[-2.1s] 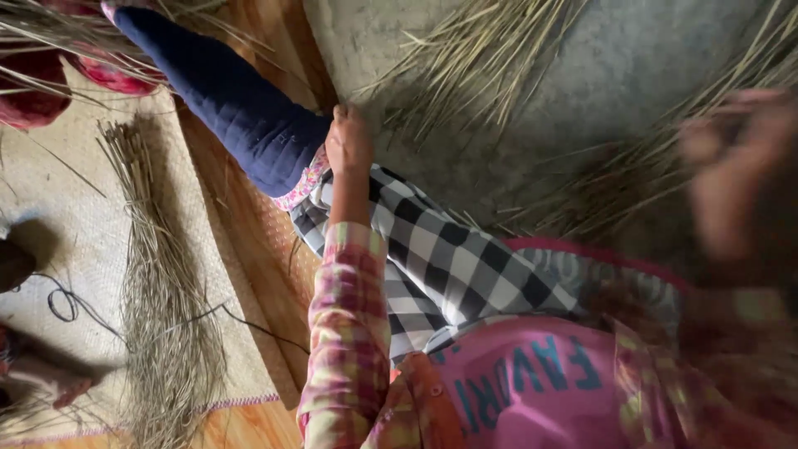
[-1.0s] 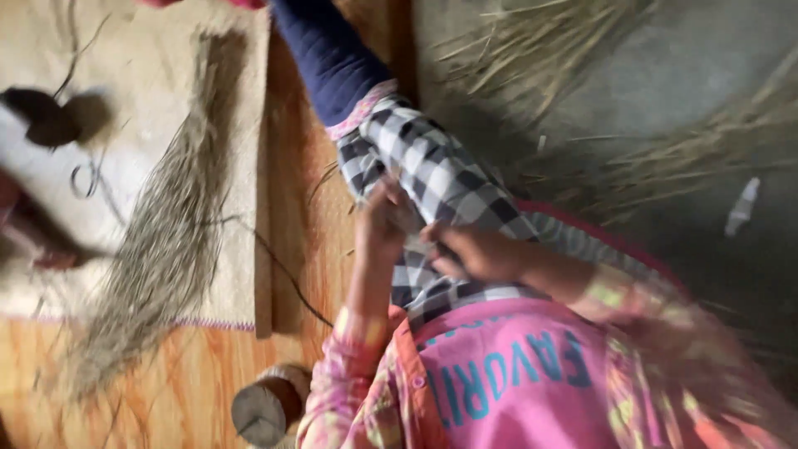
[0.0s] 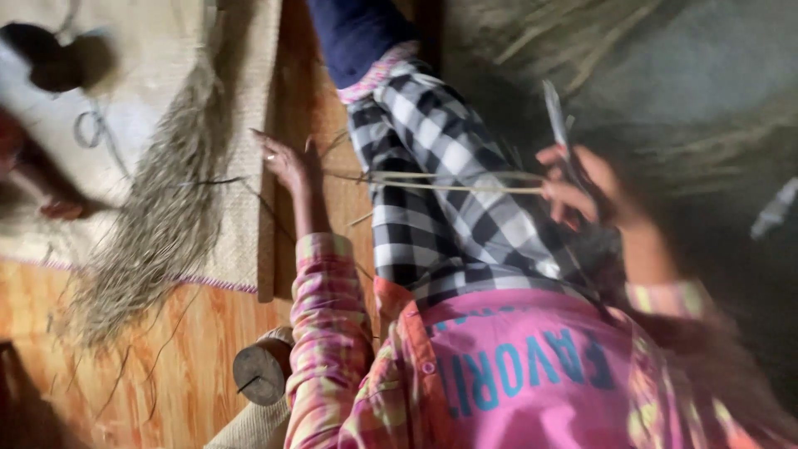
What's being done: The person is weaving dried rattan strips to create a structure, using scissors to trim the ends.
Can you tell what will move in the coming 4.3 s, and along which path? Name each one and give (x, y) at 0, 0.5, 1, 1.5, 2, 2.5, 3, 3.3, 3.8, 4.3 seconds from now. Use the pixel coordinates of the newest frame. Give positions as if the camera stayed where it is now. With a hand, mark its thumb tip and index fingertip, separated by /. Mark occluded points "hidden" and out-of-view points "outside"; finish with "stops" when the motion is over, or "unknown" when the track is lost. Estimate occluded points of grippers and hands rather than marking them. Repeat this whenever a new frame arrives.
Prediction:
metal scissors with dark handles: (567, 152) (623, 83) (544, 125) (586, 123) (756, 156) outside (544, 119) (587, 103) (448, 220) (497, 240)
thin dried rattan strip: (443, 182) (491, 153) (463, 145) (506, 171) hidden hidden hidden hidden hidden hidden
thin dried rattan strip: hidden hidden hidden hidden hidden (518, 67) (556, 92) (507, 110) (421, 187) (385, 189)
left hand: (315, 137)/(265, 137) (488, 167)/(481, 157) (469, 148)/(460, 155) (514, 176)/(507, 174) (508, 153)/(518, 136) (493, 112)/(491, 98) (515, 146)/(506, 140) (257, 148)/(242, 160) (427, 150)/(453, 151) (314, 117)/(323, 117)
right hand: (550, 186)/(545, 154) (582, 113)/(594, 79) (572, 136)/(518, 163) (553, 140)/(552, 131) unknown

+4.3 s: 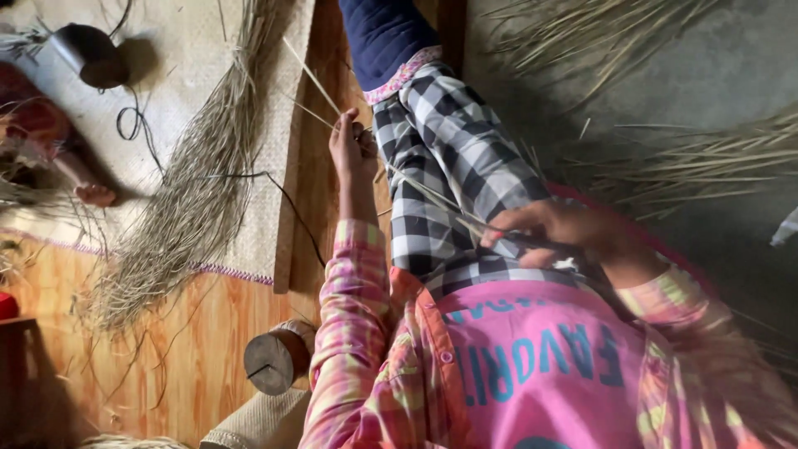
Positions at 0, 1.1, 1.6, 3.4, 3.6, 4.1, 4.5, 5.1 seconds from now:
metal scissors with dark handles: (511, 234) (574, 122) (593, 129) outside outside (535, 126) (520, 156) (505, 234)
thin dried rattan strip: (405, 181) (468, 155) (478, 123) hidden hidden hidden hidden hidden
thin dried rattan strip: hidden hidden hidden (549, 61) (545, 65) (519, 137) (412, 187) (406, 179)
left hand: (342, 111)/(350, 111) (411, 110)/(401, 84) (479, 139)/(487, 135) (519, 102)/(517, 93) (520, 108)/(516, 95) (442, 173)/(452, 161) (402, 203)/(408, 190) (309, 102)/(325, 95)
right hand: (522, 268)/(490, 243) (555, 151)/(556, 126) (576, 166)/(564, 125) outside outside (533, 136)/(535, 110) (510, 174)/(519, 160) (510, 261)/(507, 249)

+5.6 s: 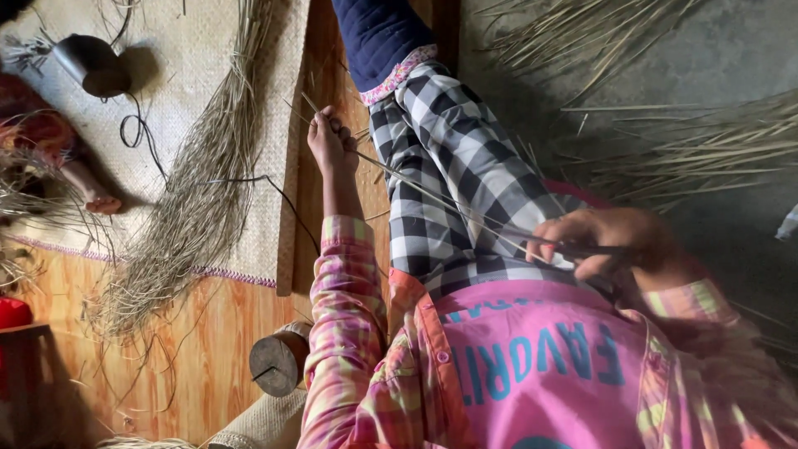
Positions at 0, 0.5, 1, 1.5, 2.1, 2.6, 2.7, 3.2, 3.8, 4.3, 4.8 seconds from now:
metal scissors with dark handles: (555, 246) (564, 195) (670, 75) (585, 124) (737, 123) outside outside (603, 97) (605, 88) (552, 117) (460, 212)
thin dried rattan strip: (418, 190) (461, 209) (534, 147) (501, 134) (636, 138) hidden hidden hidden hidden hidden hidden
thin dried rattan strip: hidden hidden hidden hidden hidden (614, 102) (599, 107) (614, 98) (473, 133) (472, 167) (450, 195)
left hand: (316, 113)/(329, 109) (333, 126)/(320, 121) (504, 177)/(517, 173) (489, 164)/(495, 167) (507, 167)/(498, 153) (551, 142)/(549, 139) (550, 149)/(547, 150) (545, 150)/(550, 142) (302, 157)/(310, 141) (399, 139)/(423, 150) (450, 161)/(472, 159)
right hand: (585, 279)/(553, 261) (567, 226)/(555, 217) (616, 120)/(612, 90) (600, 134)/(560, 133) (711, 111)/(742, 88) unknown

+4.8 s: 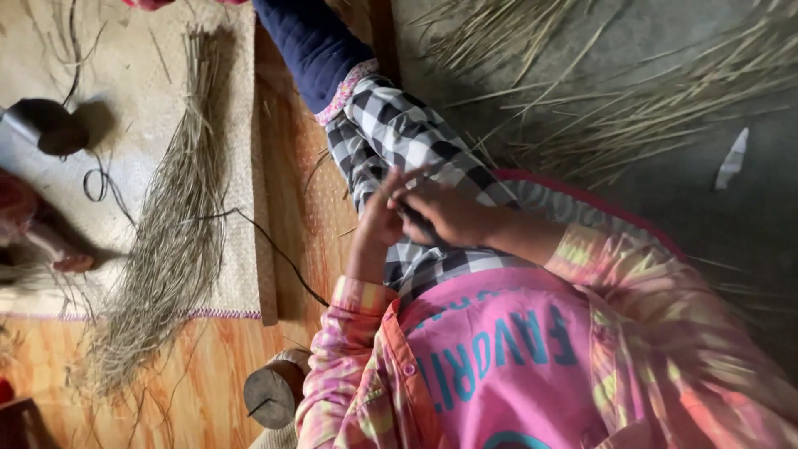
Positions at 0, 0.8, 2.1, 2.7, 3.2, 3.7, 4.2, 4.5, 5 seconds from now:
metal scissors with dark handles: (409, 215) (503, 249) (519, 91) (542, 84) (695, 79) outside (594, 160) (554, 165) (434, 156)
thin dried rattan strip: (399, 200) (375, 205) (467, 164) (439, 140) (574, 99) hidden hidden hidden hidden
thin dried rattan strip: hidden hidden hidden hidden hidden hidden (456, 51) (451, 57) (451, 127)
left hand: (394, 167)/(418, 161) (262, 139)/(267, 128) (460, 190)/(466, 184) (432, 166)/(432, 152) (442, 148)/(458, 123) (449, 111)/(453, 106) (432, 94)/(438, 85) (426, 102)/(432, 99) (401, 181)/(399, 176)
right hand: (407, 228)/(400, 207) (513, 277)/(484, 259) (498, 138)/(498, 103) (512, 112)/(512, 106) (671, 60)/(681, 43) outside (565, 189)/(586, 156) (533, 196)/(553, 164) (432, 168)/(431, 137)

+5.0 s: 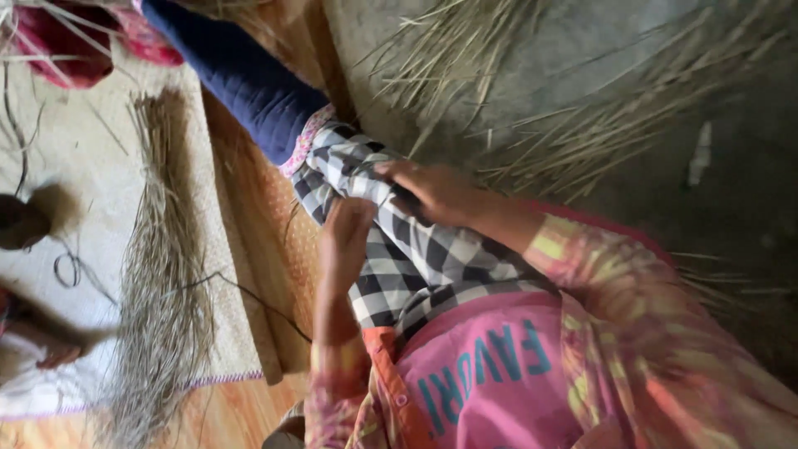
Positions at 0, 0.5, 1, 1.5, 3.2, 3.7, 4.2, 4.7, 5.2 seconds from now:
metal scissors with dark handles: (393, 187) (384, 244) (449, 261) (493, 271) (472, 141) (734, 80) (716, 101) (436, 117) (422, 160)
thin dried rattan strip: (405, 156) (393, 222) (347, 236) (366, 243) (412, 195) (618, 105) hidden hidden hidden
thin dried rattan strip: hidden hidden hidden hidden hidden hidden hidden (410, 167) (377, 221)
left hand: (366, 215)/(364, 210) (322, 300)/(352, 260) (249, 187)/(257, 181) (246, 195)/(250, 192) (423, 197)/(425, 192) (358, 156)/(365, 161) (383, 138)/(384, 138) (385, 220)/(385, 231) (338, 244)/(333, 221)
right hand: (392, 199)/(387, 169) (385, 256)/(379, 239) (453, 289)/(442, 264) (516, 302)/(481, 276) (454, 176)/(459, 150) (730, 39)/(727, 46) (675, 80)/(731, 66) (430, 138)/(422, 124) (419, 183)/(412, 156)

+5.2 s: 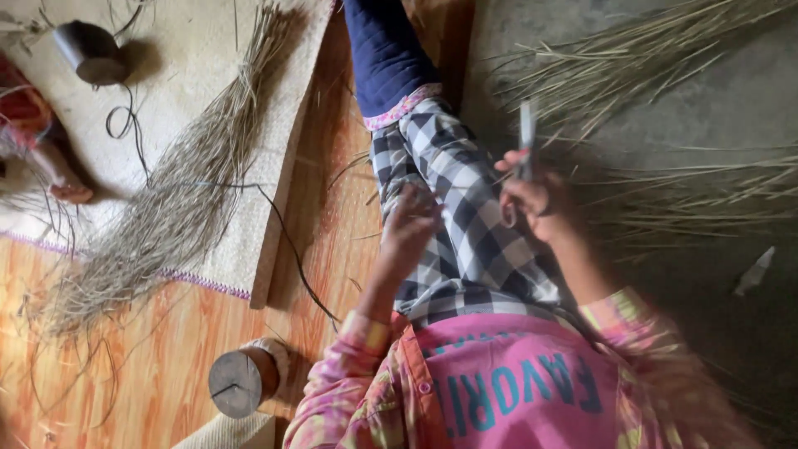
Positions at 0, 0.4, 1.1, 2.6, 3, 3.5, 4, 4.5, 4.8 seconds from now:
metal scissors with dark handles: (524, 162) (497, 182) (447, 258) (557, 209) (663, 145) (585, 165) (555, 181) (582, 166) (559, 185)
thin dried rattan strip: (455, 200) (411, 191) (439, 241) (454, 210) (482, 175) (484, 197) (480, 205) (508, 209) (512, 209)
left hand: (410, 205)/(412, 182) (392, 184)/(398, 174) (445, 215)/(450, 215) (378, 161)/(334, 133) (479, 199)/(484, 197) (472, 214)/(471, 211) (467, 218)/(468, 217) (475, 228)/(473, 223) (501, 222)/(499, 216)
right hand: (513, 181)/(514, 155) (478, 211)/(484, 176) (445, 278)/(436, 248) (545, 239)/(544, 229) (611, 173)/(632, 142) (586, 188)/(574, 190) (594, 197)/(534, 183) (612, 180)/(577, 172) (553, 204)/(551, 186)

